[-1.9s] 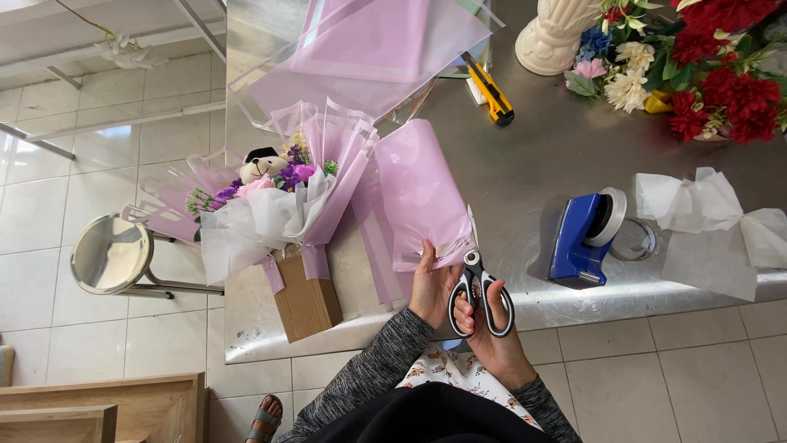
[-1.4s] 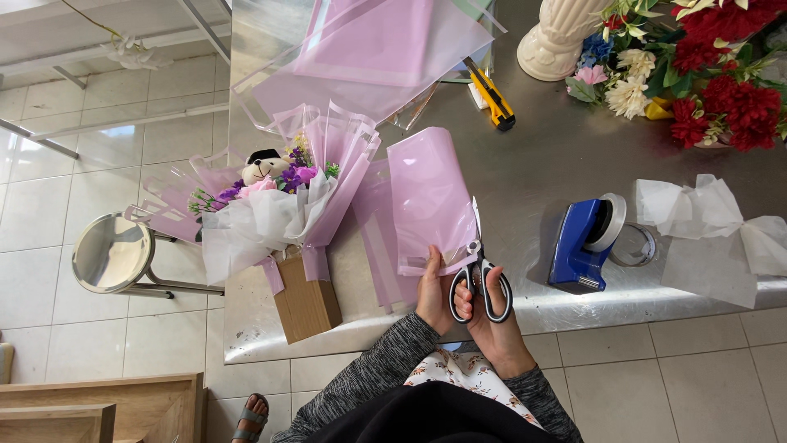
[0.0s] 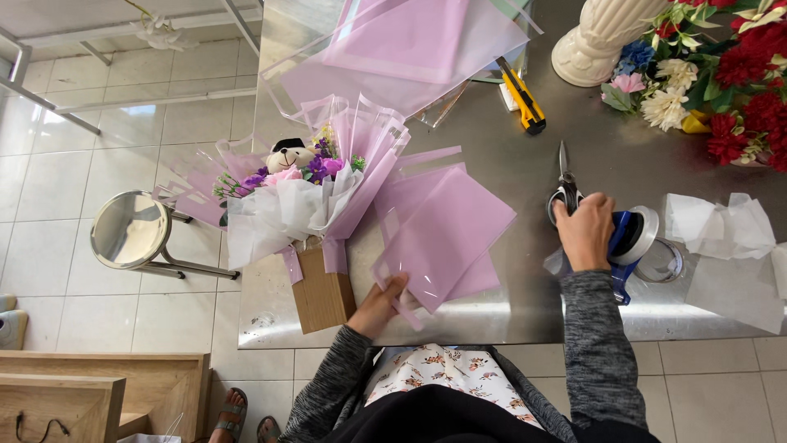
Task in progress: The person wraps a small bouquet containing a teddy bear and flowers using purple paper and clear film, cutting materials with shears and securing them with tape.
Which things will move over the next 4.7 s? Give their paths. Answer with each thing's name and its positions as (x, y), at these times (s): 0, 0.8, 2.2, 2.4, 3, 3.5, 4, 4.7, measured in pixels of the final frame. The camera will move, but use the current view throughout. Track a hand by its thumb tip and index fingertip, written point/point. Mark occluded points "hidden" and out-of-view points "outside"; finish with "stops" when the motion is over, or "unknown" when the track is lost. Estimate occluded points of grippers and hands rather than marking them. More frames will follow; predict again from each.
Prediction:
black and white scissors: (567, 191) (561, 186) (561, 186) (561, 186) (561, 186) (561, 186) (560, 189) (488, 306)
folded pink wrapping paper: (445, 236) (454, 226) (435, 210) (459, 251) (455, 245) (448, 254) (437, 211) (439, 211)
left hand: (407, 275)/(415, 279) (376, 276)/(402, 245) (416, 234)/(423, 232) (422, 255)/(432, 251) (419, 246)/(426, 229) (438, 263)/(450, 256) (422, 228)/(439, 217) (425, 228)/(446, 219)
right hand: (557, 200)/(583, 205) (501, 206)/(501, 186) (445, 250)/(460, 217) (460, 269)/(493, 209) (464, 251)/(472, 230) (463, 250)/(469, 234) (545, 213)/(577, 213) (521, 330)/(469, 341)

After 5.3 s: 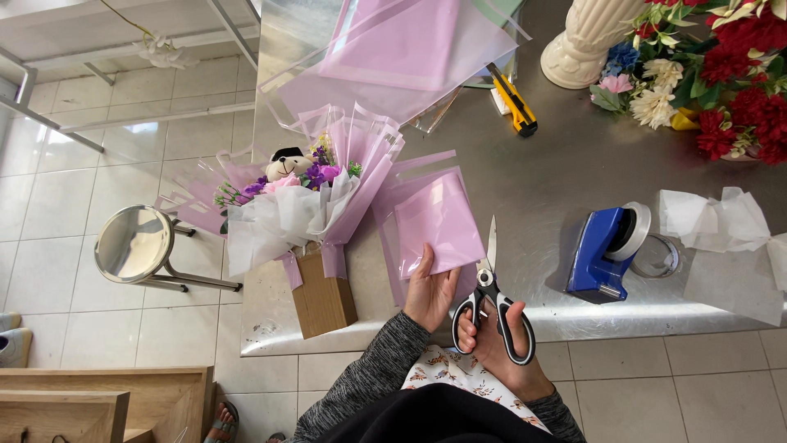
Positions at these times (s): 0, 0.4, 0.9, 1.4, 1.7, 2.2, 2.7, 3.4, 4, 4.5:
black and white scissors: (487, 279) (492, 284) (497, 282) (497, 280) (502, 276) (508, 270) (509, 265) stops
folded pink wrapping paper: (438, 226) (446, 226) (449, 231) (452, 235) (458, 240) (462, 243) stops
left hand: (426, 245)/(442, 237) (432, 245)/(451, 237) (438, 251)/(455, 244) (441, 253)/(462, 246) (447, 258)/(472, 255) (453, 257)/(488, 266) (455, 264)/(491, 284) stops
right hand: (521, 303)/(468, 317) (521, 308)/(479, 326) (522, 301)/(478, 319) (518, 298)/(478, 315) (519, 292)/(479, 308) (522, 282)/(485, 300) (521, 273)/(489, 291) (523, 272)/(489, 290) (520, 271)/(486, 286) (518, 270)/(485, 285)

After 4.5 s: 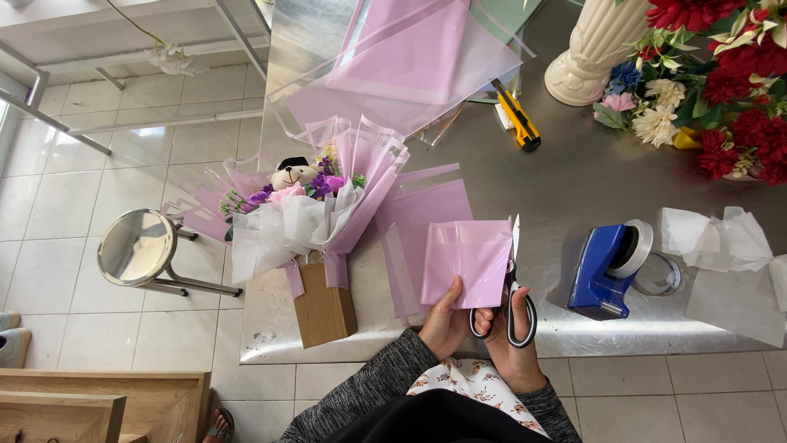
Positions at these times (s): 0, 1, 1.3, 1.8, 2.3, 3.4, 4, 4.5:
black and white scissors: (510, 277) (533, 241) (529, 223) stops
folded pink wrapping paper: (467, 263) (436, 260) (399, 276) (386, 288) (382, 282) (457, 235) (459, 247) (485, 243)
stack of rectangular pink sheets: (417, 228) (417, 228) (417, 228) (422, 245) (433, 232) (463, 143) stops
left hand: (457, 277)/(490, 297) (423, 265)/(432, 257) (389, 287)/(394, 280) (379, 298)/(390, 296) (376, 294)/(382, 286) (412, 246)/(410, 232) (427, 263)/(414, 252) (397, 255)/(394, 248)
right hand: (523, 286)/(489, 301) (519, 263)/(536, 273) (527, 247)/(551, 243) (442, 215)/(476, 201) (443, 204)/(468, 190) (465, 239)/(473, 235) (476, 247)/(495, 248) (507, 241)/(523, 241)

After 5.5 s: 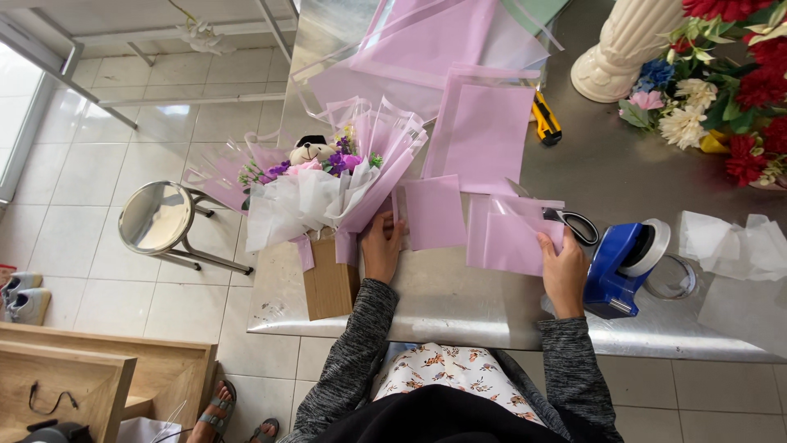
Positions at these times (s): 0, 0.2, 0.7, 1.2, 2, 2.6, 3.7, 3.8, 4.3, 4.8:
folded pink wrapping paper: (514, 235) (513, 236) (491, 245) (486, 235) (482, 235) (474, 239) (524, 228) stops
small pink paper square: (430, 213) (428, 213) (413, 205) stops
small pink paper piece: hidden hidden (432, 243) (427, 236) (427, 237) (427, 237) (427, 237) (427, 237) (430, 242) (474, 231)
left hand: (403, 220)/(395, 214) (406, 227)/(388, 212) (432, 250)/(432, 254) (402, 232)/(387, 217) (437, 257)/(439, 243) (420, 258)/(415, 237) (415, 258)/(403, 232) (418, 261)/(407, 233) (419, 264)/(409, 234) (428, 252)/(409, 220)
right hand: (539, 233)/(553, 236) (533, 235)/(542, 239) (499, 244)/(509, 242) (497, 232)/(509, 230) (490, 236)/(518, 224) (481, 238)/(503, 227) (534, 222)/(567, 185) (515, 220)/(543, 185) (447, 222)/(459, 212) (497, 207)/(498, 202)

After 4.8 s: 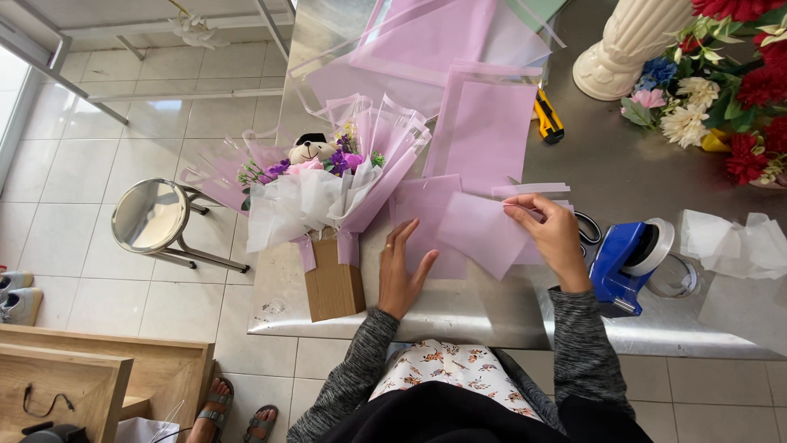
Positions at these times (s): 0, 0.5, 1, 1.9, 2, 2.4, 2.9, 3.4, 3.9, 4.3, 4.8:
small pink paper piece: (484, 233) (468, 235) (466, 239) (461, 223) (462, 224) (471, 226) (469, 232) (466, 242) (464, 255) (459, 247) (457, 247)
left hand: (435, 253)/(416, 220) (431, 237)/(429, 233) (420, 242)/(417, 239) (454, 243)/(455, 238) (456, 246)/(455, 238) (460, 249)/(455, 246) (465, 253)/(460, 249) (458, 258)/(455, 257) (457, 264)/(454, 264) (452, 260)/(446, 259) (450, 257)/(428, 222)
right hand: (505, 207)/(506, 201) (498, 238)/(499, 234) (494, 252)/(497, 238) (465, 244)/(469, 240) (466, 246)/(468, 242) (471, 249)/(469, 246) (470, 259)/(474, 251) (471, 263)/(474, 255) (467, 270)/(466, 265) (462, 269)/(465, 261) (465, 261)/(482, 235)

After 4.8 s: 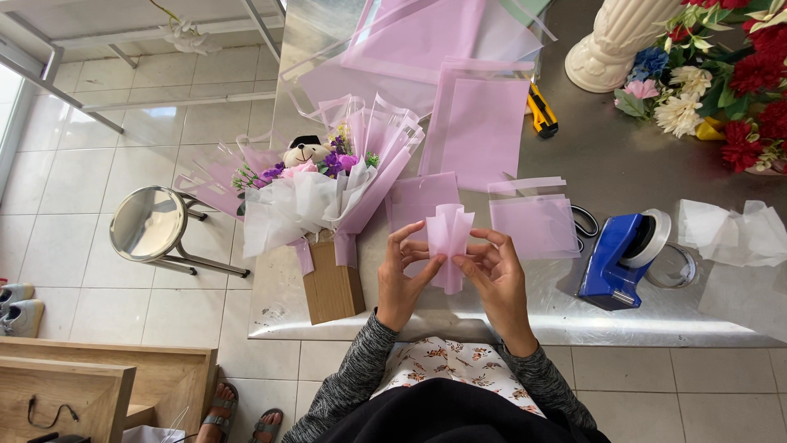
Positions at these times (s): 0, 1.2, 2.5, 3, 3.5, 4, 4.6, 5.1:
small pink paper piece: (449, 246) (440, 272) (486, 277) (498, 240) (501, 220) (509, 208) (530, 210) (515, 212)
left hand: (443, 256)/(420, 222) (443, 277)/(436, 261) (481, 287)/(472, 291) (503, 251)/(499, 253) (504, 230)/(497, 235) (508, 222)/(502, 225) (517, 233)/(509, 224) (507, 241)/(501, 229)
right hand: (458, 260)/(475, 233) (441, 283)/(445, 287) (500, 290)/(510, 278) (628, 286)/(630, 283) (632, 294)/(624, 299) (599, 308)/(606, 309) (527, 235)/(546, 215) (515, 232)/(538, 231)

